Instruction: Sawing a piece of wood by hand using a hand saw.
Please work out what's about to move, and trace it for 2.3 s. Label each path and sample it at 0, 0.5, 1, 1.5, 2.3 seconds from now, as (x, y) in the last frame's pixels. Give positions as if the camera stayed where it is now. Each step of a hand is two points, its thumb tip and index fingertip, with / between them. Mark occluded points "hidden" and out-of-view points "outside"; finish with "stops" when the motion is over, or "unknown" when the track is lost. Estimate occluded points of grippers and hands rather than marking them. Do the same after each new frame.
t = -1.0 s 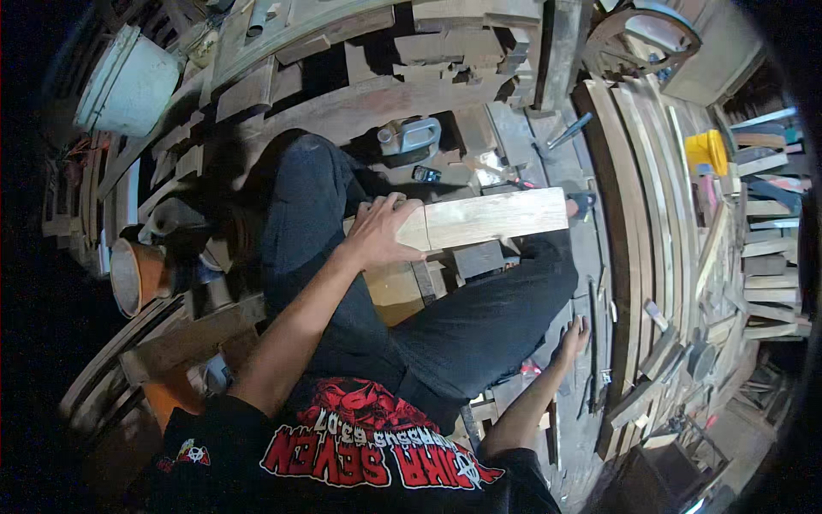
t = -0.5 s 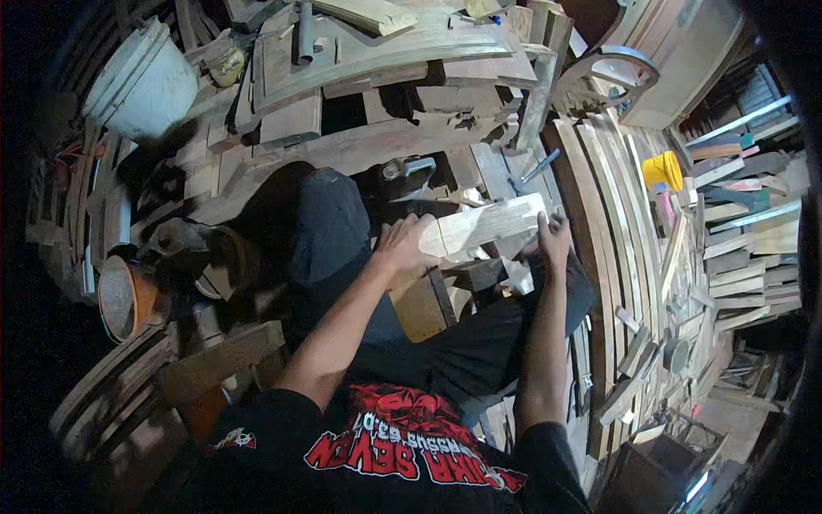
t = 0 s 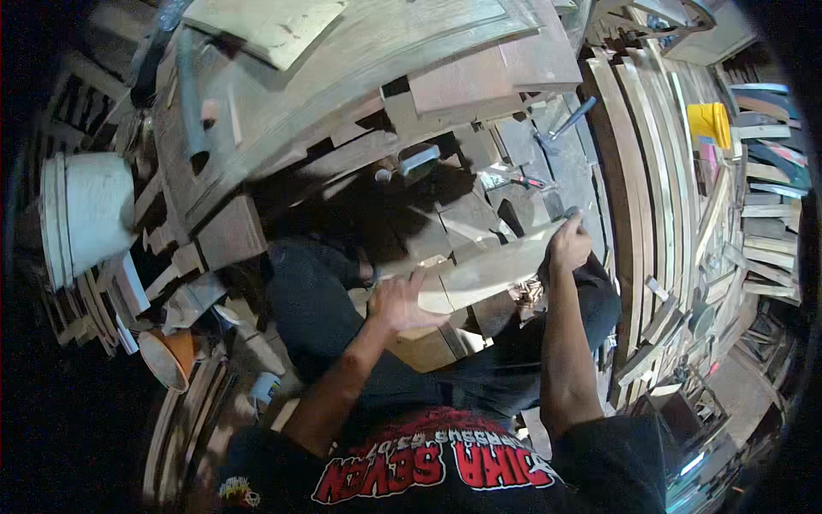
long pale wooden plank: (503, 266) (470, 263) (489, 253) (562, 240) (616, 340)
short pale wooden block: (425, 294) (423, 300) (427, 290) (420, 285) (452, 247)
left hand: (443, 318)/(419, 271) (442, 320)/(411, 273) (441, 320)/(415, 267) (444, 307)/(420, 261) (461, 269)/(450, 231)
right hand: (577, 208)/(570, 228) (500, 193)/(497, 212) (531, 181)/(535, 203) (639, 242)/(632, 258) (577, 371)/(582, 336)

